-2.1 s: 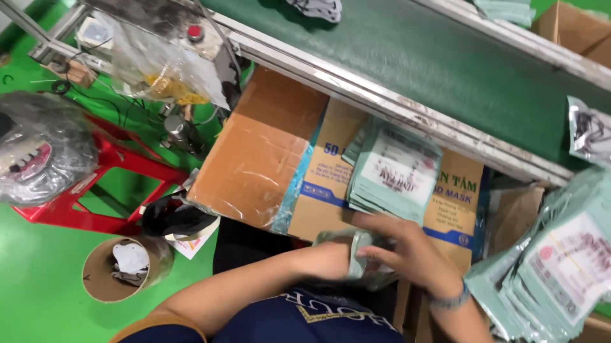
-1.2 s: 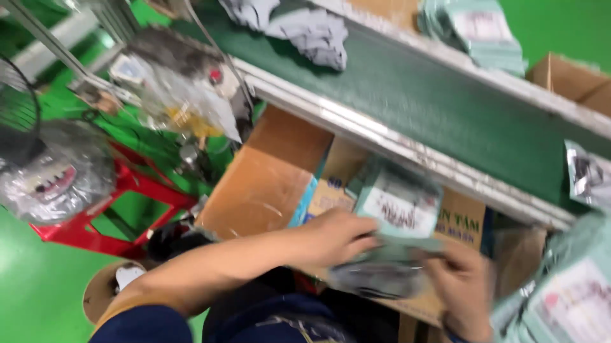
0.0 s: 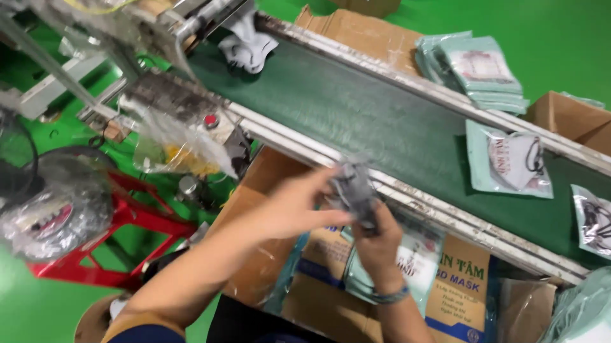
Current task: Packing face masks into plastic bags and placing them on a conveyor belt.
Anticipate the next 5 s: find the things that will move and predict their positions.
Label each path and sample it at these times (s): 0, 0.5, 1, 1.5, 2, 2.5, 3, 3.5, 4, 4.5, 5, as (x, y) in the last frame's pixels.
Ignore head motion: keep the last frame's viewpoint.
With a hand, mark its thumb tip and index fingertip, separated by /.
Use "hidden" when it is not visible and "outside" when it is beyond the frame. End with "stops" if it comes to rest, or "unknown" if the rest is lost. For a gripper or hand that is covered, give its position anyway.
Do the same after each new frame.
stack of grey face masks: (355, 195) (274, 270) (282, 254) (294, 307) (332, 327) outside outside outside outside outside outside
single grey face mask: hidden hidden hidden hidden (280, 257) (299, 269) (284, 283) (294, 261) (302, 256) (302, 265) (283, 263)
left hand: (340, 214)/(336, 162) (281, 261)/(286, 231) (288, 267)/(292, 223) (300, 280)/(302, 273) (278, 263)/(277, 262) (288, 283)/(292, 273) (281, 279)/(276, 274) (266, 224)/(269, 225) (283, 235)/(284, 238) (285, 235)/(285, 237) (266, 228)/(267, 229)
right hand: (352, 219)/(366, 198) (295, 278)/(300, 230) (295, 269)/(308, 242) (314, 305)/(314, 291) (345, 323)/(347, 287) (322, 328)/(327, 285) (347, 342)/(344, 311) outside (330, 337)/(321, 325) outside outside

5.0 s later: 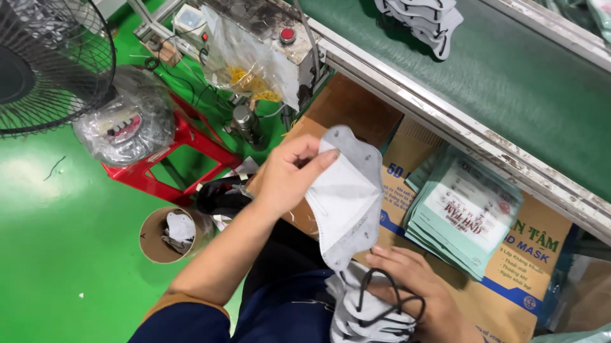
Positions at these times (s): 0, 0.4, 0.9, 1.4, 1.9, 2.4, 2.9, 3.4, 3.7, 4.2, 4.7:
stack of grey face masks: (369, 307) (400, 310) (400, 307) (398, 306) (386, 214) (357, 191) (299, 240) (402, 286) (413, 260) (412, 198) (429, 247)
mint-green plastic mask bag: (466, 210) (466, 210) (466, 210) (466, 210) (466, 210) (466, 210) (466, 210) (474, 205) (477, 220) (493, 237) (429, 249)
left hand: (332, 158)/(332, 160) (323, 152)/(325, 154) (329, 163)/(331, 163) (332, 169)/(335, 167) (366, 234)/(372, 192) (336, 196)/(349, 166) (324, 209)/(336, 196) (400, 279)/(414, 262) (398, 254)/(411, 243) (413, 208)/(417, 196) (405, 256)/(416, 250)
right hand: (379, 305)/(369, 278) (444, 298)/(416, 277) (409, 301)/(396, 286) (406, 299)/(395, 279) (377, 231)/(391, 206) (344, 208)/(352, 189) (412, 246)/(411, 228) (455, 238)/(461, 230) (471, 223)/(458, 212) (432, 218)/(444, 196) (382, 286)/(377, 263)

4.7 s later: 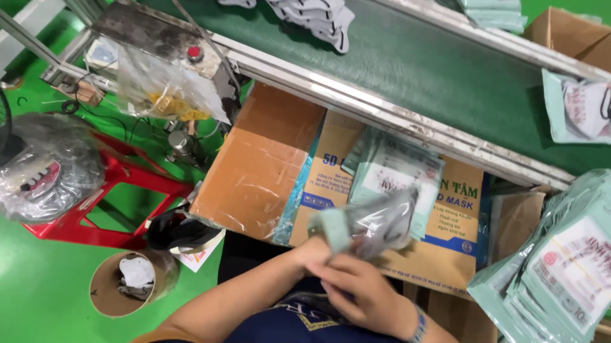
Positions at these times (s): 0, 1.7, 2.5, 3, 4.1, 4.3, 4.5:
stack of grey face masks: (377, 224) (495, 130) (530, 118) stops
mint-green plastic mask bag: (370, 223) (493, 117) (519, 115) stops
stack of grey face masks: (313, 19) (313, 19) (398, 57) (432, 80) (295, 182) (294, 189) (287, 182)
left hand: (357, 237)/(366, 229) (454, 100)/(442, 92) (389, 68)/(395, 65) (411, 127)/(405, 84) (292, 215)/(285, 155) (288, 213)/(287, 161) (284, 198)/(285, 177)

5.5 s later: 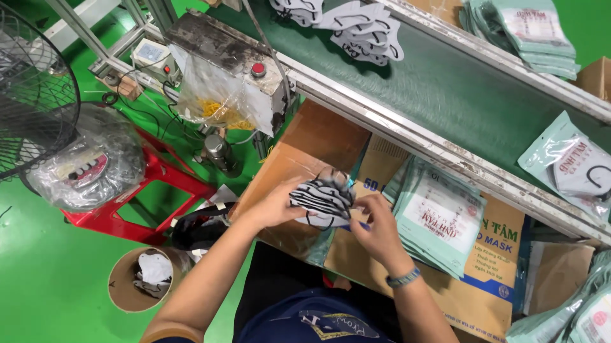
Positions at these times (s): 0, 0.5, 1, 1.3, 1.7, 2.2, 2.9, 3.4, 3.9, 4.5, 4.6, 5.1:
stack of grey face masks: (323, 201) (321, 210) (324, 218) (368, 200) (320, 187) (378, 297) (383, 212) (425, 218) (395, 286) (388, 279) (388, 281) (553, 220)
mint-green plastic mask bag: (437, 214) (437, 214) (437, 214) (437, 214) (437, 214) (431, 204) (468, 217) (425, 219) (402, 283) (393, 275) (393, 277) (554, 206)
left hand: (306, 212)/(313, 181) (317, 222)/(318, 180) (316, 216)/(319, 190) (332, 226)/(337, 182) (317, 208)/(317, 192) (376, 289)/(384, 275) (381, 217)/(386, 206) (394, 226)/(399, 218) unknown
right hand: (350, 219)/(355, 205) (327, 226)/(336, 193) (332, 230)/(335, 191) (341, 225)/(342, 212) (427, 252)/(425, 240) (422, 236)/(425, 224) (415, 223)/(422, 206) (383, 246)/(394, 217) (391, 282)/(391, 268) (401, 277)/(396, 266) (404, 280)/(398, 268) outside

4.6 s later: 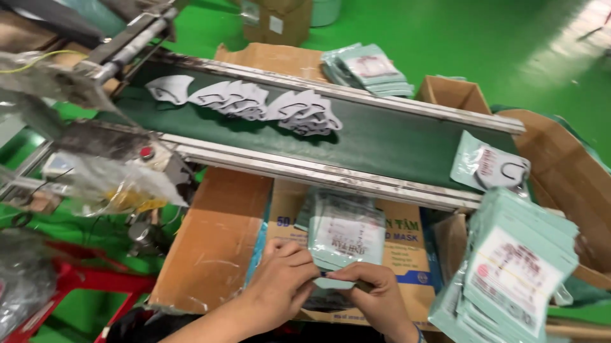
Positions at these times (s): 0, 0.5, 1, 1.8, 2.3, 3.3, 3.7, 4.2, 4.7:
stack of grey face masks: (329, 293) (440, 194) (455, 160) stops
mint-green plastic mask bag: (329, 288) (437, 183) (447, 158) stops
stack of grey face masks: (305, 112) (305, 112) (307, 114) (255, 220) (253, 247) (305, 310) (316, 315) (288, 271) (324, 241)
mint-green plastic mask bag: (347, 233) (347, 233) (347, 233) (347, 233) (347, 233) (347, 233) (325, 210) (323, 248) (316, 241)
left hand: (313, 287)/(317, 276) (420, 148)/(401, 139) (307, 134)/(318, 113) (255, 247)/(254, 210) (252, 255)/(242, 223) (290, 309)/(298, 294) (298, 312)/(307, 296) (270, 277)/(279, 262) (303, 272)/(311, 259)
right hand: (342, 288)/(334, 278) (495, 192)/(514, 180) (405, 213)/(405, 206) (269, 255)/(273, 204) (264, 258)/(260, 234) (322, 267)/(319, 251) (323, 247)/(328, 237) (331, 254)/(320, 247) (297, 290)/(299, 268)

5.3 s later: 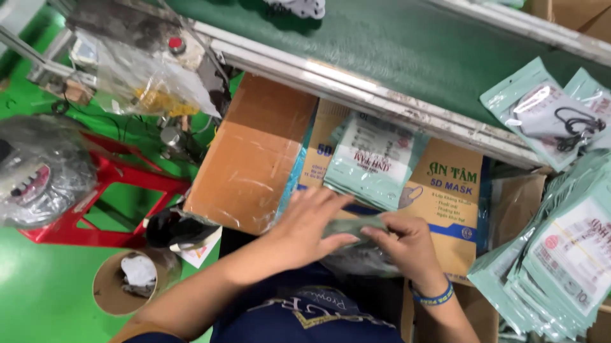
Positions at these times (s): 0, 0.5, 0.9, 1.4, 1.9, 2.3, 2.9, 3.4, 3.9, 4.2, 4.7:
stack of grey face masks: (357, 253) (359, 251) (368, 222) (371, 225) (459, 190) (534, 88) stops
mint-green plastic mask bag: (357, 246) (362, 245) (375, 217) (374, 221) (464, 176) (524, 87) stops
stack of grey face masks: (296, 8) (296, 8) (296, 8) (296, 8) (296, 8) (353, 40) (427, 125) (309, 199) (293, 201) (309, 188) (281, 197)
left hand: (348, 236)/(348, 205) (344, 230)/(336, 222) (351, 216)/(339, 206) (355, 226)/(358, 211) (444, 139)/(431, 130) (344, 70)/(364, 39) (412, 142)/(417, 106) (302, 218)/(312, 179) (289, 207)/(282, 166) (292, 212)/(292, 177) (276, 216)/(286, 195)
right hand: (367, 231)/(368, 230) (394, 228)/(390, 219) (407, 210)/(405, 204) (376, 224)/(375, 218) (535, 212)/(542, 191) (480, 223)/(474, 216) (383, 166)/(425, 130) (315, 223)/(323, 183) (296, 211)/(300, 183) (310, 207)/(310, 195) (372, 210)/(369, 196)

